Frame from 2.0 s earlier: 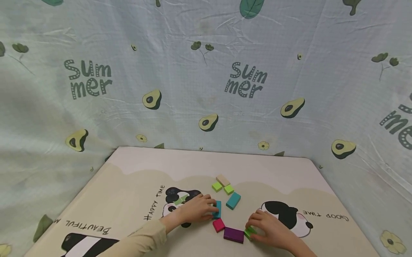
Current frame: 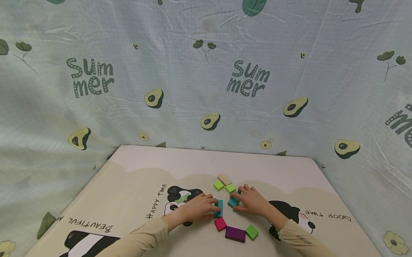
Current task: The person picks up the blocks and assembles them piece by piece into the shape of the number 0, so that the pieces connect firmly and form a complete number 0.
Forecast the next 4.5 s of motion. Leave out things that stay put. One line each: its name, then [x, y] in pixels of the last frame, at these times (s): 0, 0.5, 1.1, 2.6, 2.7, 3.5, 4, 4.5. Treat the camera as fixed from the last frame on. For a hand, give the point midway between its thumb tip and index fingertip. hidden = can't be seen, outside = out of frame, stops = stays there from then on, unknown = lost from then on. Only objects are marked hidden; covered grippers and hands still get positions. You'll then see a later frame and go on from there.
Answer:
teal rectangular block: [235, 200] [240, 203] [249, 211] [255, 217] stops
right hand: [229, 203] [233, 206] [244, 214] [250, 219] stops

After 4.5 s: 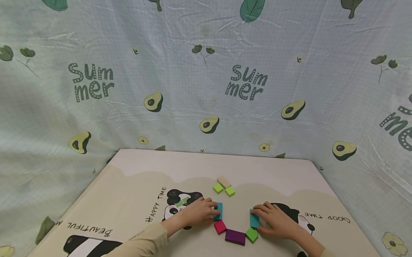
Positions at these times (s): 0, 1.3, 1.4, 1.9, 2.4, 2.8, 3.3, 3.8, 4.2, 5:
left hand: [215, 219] [215, 218] [215, 218] [215, 217] [214, 207] [213, 197] [215, 189] stops

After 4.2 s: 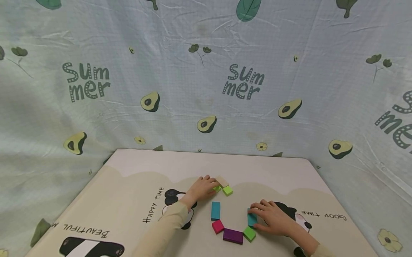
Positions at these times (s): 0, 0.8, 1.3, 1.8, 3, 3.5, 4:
lime green square block: [217, 188] [217, 188] [217, 189] [218, 193] [220, 196] stops
left hand: [215, 189] [216, 189] [216, 190] [218, 193] [218, 198] stops

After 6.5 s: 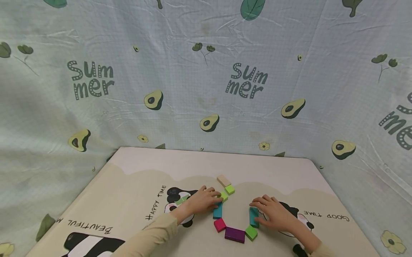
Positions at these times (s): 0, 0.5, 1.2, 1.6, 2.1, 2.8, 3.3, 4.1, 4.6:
lime green square block: [230, 189] [230, 189] [230, 189] [229, 189] [230, 190] [240, 194] [242, 196] [249, 196] [251, 198]
right hand: [249, 213] [242, 200] [232, 191] [229, 192] [229, 195] [235, 196] [237, 198] [244, 197] [246, 200]

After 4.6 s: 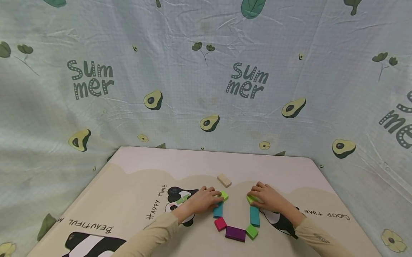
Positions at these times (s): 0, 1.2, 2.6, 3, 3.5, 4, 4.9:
right hand: [246, 200] [247, 202] [246, 200] [244, 198] [237, 187] [227, 182] [220, 183]

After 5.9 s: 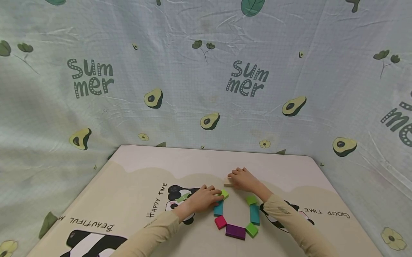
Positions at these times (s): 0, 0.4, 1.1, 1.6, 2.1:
plain wooden rectangular block: [231, 183] [234, 186] [237, 192] [237, 194] hidden
right hand: [228, 181] [231, 185] [235, 192] [235, 193] unknown

